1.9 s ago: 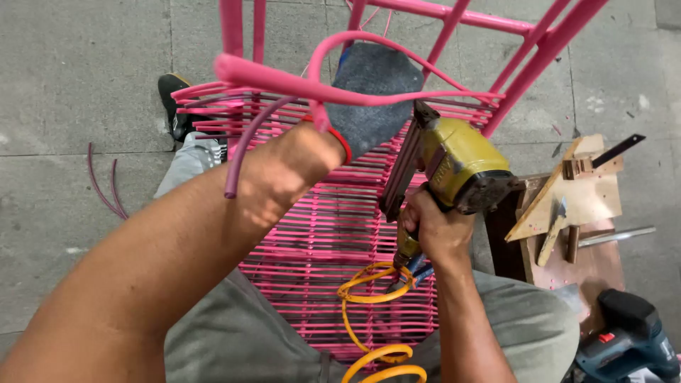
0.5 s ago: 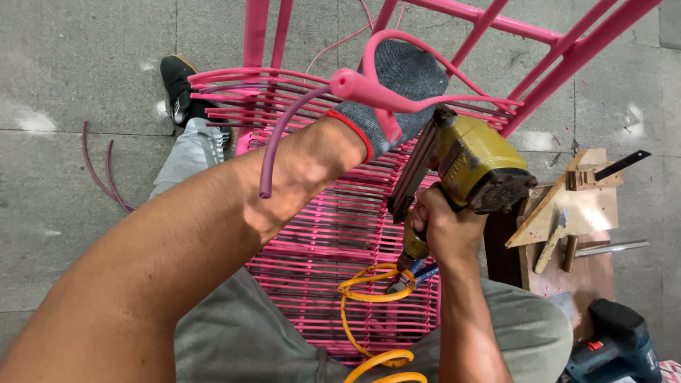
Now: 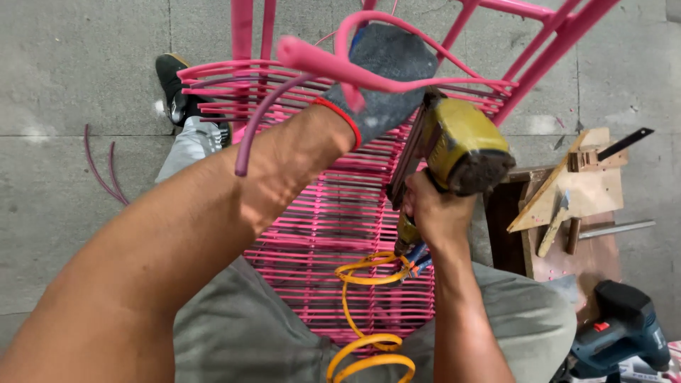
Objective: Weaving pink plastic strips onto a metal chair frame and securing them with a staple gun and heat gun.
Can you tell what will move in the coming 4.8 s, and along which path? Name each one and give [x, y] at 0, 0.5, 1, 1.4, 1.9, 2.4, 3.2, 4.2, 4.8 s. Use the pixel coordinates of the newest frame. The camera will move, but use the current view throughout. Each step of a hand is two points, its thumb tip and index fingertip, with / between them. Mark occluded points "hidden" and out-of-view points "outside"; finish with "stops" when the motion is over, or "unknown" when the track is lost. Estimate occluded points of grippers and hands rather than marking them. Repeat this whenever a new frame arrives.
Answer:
yellow pneumatic staple gun: [458, 149] [447, 217] [451, 213] [449, 212] [466, 179] [465, 175] [464, 173] [449, 187] [447, 234]
dark purple plastic strip: [264, 106] [260, 104] [235, 96] [240, 123] [213, 158] [238, 137] [239, 141] [265, 100] [219, 114]
left hand: [422, 87]/[407, 88] [401, 81]/[400, 81] [389, 92]/[387, 89] [397, 91]/[393, 93] [397, 105]/[389, 99] [410, 107]/[393, 90] [417, 87]/[404, 79] [412, 71]/[406, 65] [370, 79]/[361, 76]
right hand: [414, 172]/[419, 175] [410, 241]/[412, 252] [411, 234]/[415, 247] [410, 232]/[416, 241] [419, 206]/[426, 217] [419, 202]/[425, 213] [420, 200]/[425, 206] [412, 212]/[416, 221] [410, 257]/[417, 260]

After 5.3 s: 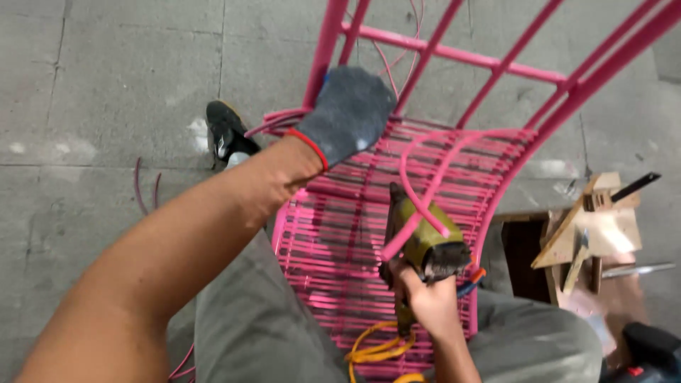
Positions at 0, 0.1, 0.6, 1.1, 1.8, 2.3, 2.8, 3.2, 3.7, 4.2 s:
yellow pneumatic staple gun: [426, 239] [419, 228] [419, 230] [431, 198] [435, 178] [430, 166] [421, 162] [420, 165] [408, 176] [414, 231]
pink metal chair frame: [378, 197] [372, 187] [380, 183] [370, 189] stops
dark purple plastic strip: [279, 122] [280, 115] [291, 124] [291, 117] [298, 125] [305, 129] [305, 130] [307, 126] [305, 115] [372, 111]
left hand: [371, 107]/[371, 110] [372, 110]/[368, 111] [380, 103]/[378, 105] [377, 113]/[375, 113] [378, 114]/[379, 111] [386, 117]/[383, 114] [389, 121]/[383, 117] [387, 122]/[382, 116] [379, 110]/[376, 111] [332, 105]/[334, 104]
right hand: [398, 263]/[402, 262] [395, 257]/[396, 262] [392, 262]/[389, 264] [391, 220]/[396, 232] [401, 208]/[405, 220] [399, 202]/[400, 211] [393, 198]/[391, 187] [391, 198]/[389, 213] [382, 204]/[385, 214] [387, 258]/[391, 266]

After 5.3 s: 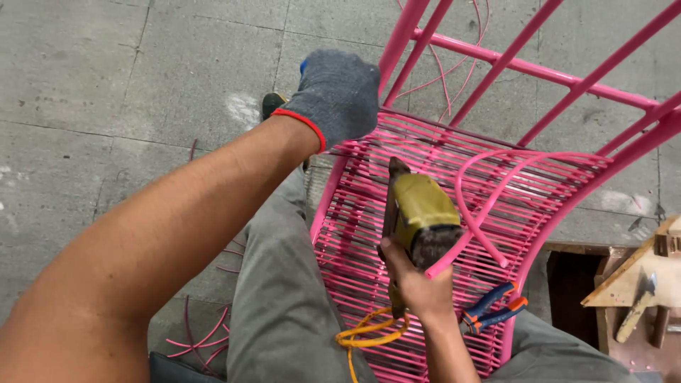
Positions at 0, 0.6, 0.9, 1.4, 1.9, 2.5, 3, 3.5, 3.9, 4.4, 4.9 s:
yellow pneumatic staple gun: [419, 218] [380, 286] [384, 295] [384, 295] [384, 295] [385, 294] [438, 187] [434, 181] [431, 179] [423, 175] [418, 172]
dark purple plastic strip: [410, 117] [411, 122] [412, 118] [406, 118] [423, 122] [423, 120] [431, 125] stops
left hand: [365, 101]/[363, 94] [377, 113]/[364, 97] [376, 112]/[363, 102] [373, 114]/[368, 112] [381, 112]/[376, 112] [382, 115]/[372, 106] [374, 112]/[378, 103] [384, 116]/[383, 104] [392, 117]/[383, 108] [395, 114]/[386, 103] [393, 111]/[384, 101]
right hand: [386, 245]/[392, 245] [384, 319]/[393, 257] [412, 158]/[416, 143] [402, 108]/[409, 109] [422, 162]/[435, 166] [399, 329]/[398, 261] [399, 214]/[395, 222] [399, 208]/[398, 206] [396, 203]/[396, 207] [387, 201]/[385, 216] [383, 200]/[385, 213]

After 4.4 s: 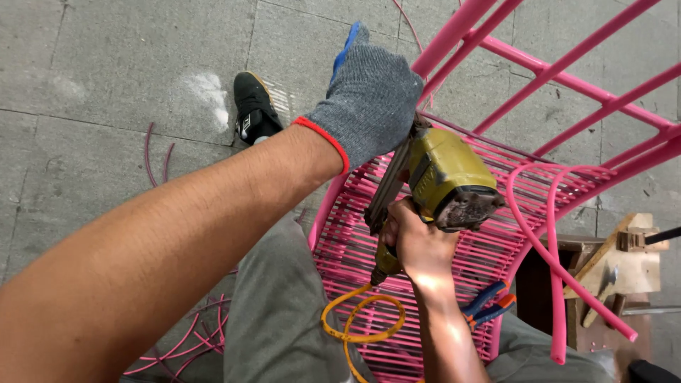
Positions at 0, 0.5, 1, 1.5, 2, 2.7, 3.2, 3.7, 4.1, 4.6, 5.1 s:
yellow pneumatic staple gun: [443, 181] [434, 176] [401, 267] [463, 201] [470, 175] [446, 166] [424, 243] [397, 312] [435, 331] stops
dark purple plastic strip: [447, 124] [445, 121] [451, 114] [453, 117] [462, 118] [457, 109] [453, 110] [443, 108] [541, 131] stops
pink plastic strip: [510, 183] [510, 183] [510, 183] [510, 183] [510, 183] [510, 183] [510, 183] [510, 183] [510, 183] [522, 173] [411, 191]
left hand: [411, 112]/[400, 98] [407, 108]/[396, 96] [409, 101]/[395, 95] [406, 101]/[403, 90] [415, 105]/[408, 88] [421, 98]/[413, 81] [409, 95]/[406, 85] [375, 105]/[357, 110] [428, 281]/[410, 272] [558, 207]/[578, 194] [536, 168]/[528, 158]
right hand: [396, 203]/[395, 219] [390, 201]/[393, 215] [403, 308]/[424, 239] [419, 218]/[420, 234] [421, 197]/[427, 170] [401, 202]/[400, 200] [417, 253]/[413, 243] [401, 351]/[408, 287] [443, 279]/[431, 269] [518, 175]/[513, 169] [522, 150]/[512, 154]

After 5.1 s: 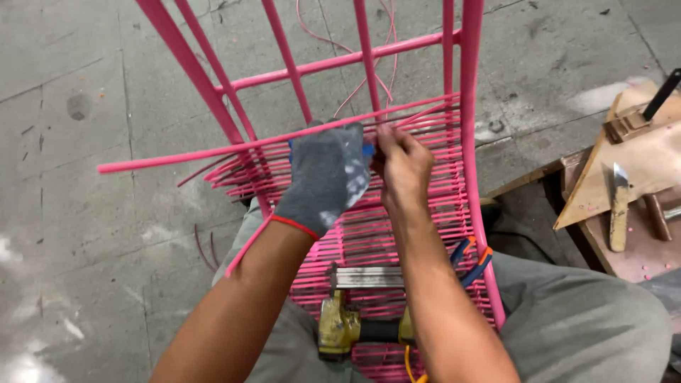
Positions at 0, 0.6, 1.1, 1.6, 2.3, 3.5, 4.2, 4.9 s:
yellow pneumatic staple gun: [353, 321] [353, 321] [353, 321] [337, 327] [396, 187] [381, 183] [382, 182] [374, 188]
pink plastic strip: [266, 221] [265, 215] [257, 185] [255, 187] [254, 191] [260, 191] [260, 190] [264, 183]
left hand: [367, 150]/[354, 146] [368, 138]/[355, 144] [349, 137]/[350, 130] [345, 132]/[347, 131] [335, 134]/[337, 132] [347, 135]/[341, 134] [345, 130]/[342, 130] [342, 125]/[343, 125]
right hand: [384, 131]/[379, 138] [377, 130]/[369, 131] [380, 161]/[372, 165] [357, 344]/[332, 299] [384, 222]/[384, 220] [366, 215]/[369, 189] [368, 214]/[371, 201] [364, 213]/[368, 210]

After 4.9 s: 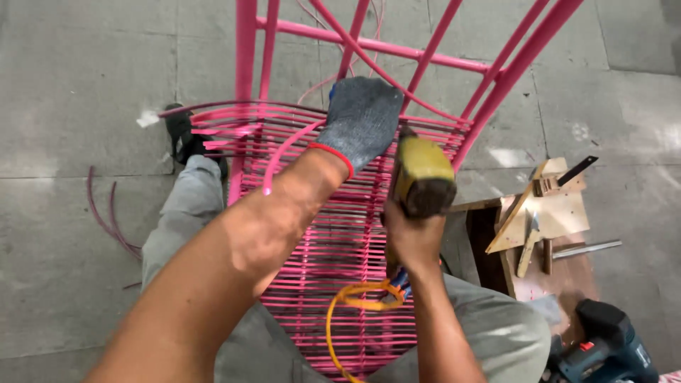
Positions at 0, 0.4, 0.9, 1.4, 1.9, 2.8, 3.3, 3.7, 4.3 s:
yellow pneumatic staple gun: [419, 179] [413, 237] [420, 222] [429, 207] [433, 192] [441, 184] [438, 180] [434, 179] [430, 191]
pink plastic strip: [289, 141] [274, 133] [268, 129] [274, 139] [277, 150] [282, 146] [284, 152] [282, 153] [278, 150]
left hand: [387, 110]/[385, 110] [376, 101]/[369, 102] [360, 116]/[356, 120] [371, 119]/[369, 121] [376, 121]/[374, 120] [381, 120]/[378, 118] [380, 120]/[379, 117] [382, 119]/[381, 113] [376, 118]/[373, 117]
right hand: [389, 200]/[394, 198] [388, 262]/[391, 248] [387, 242]/[390, 251] [395, 225]/[401, 233] [398, 213]/[404, 223] [401, 209]/[410, 191] [401, 206]/[407, 201] [397, 207]/[401, 190] [394, 217]/[401, 218]

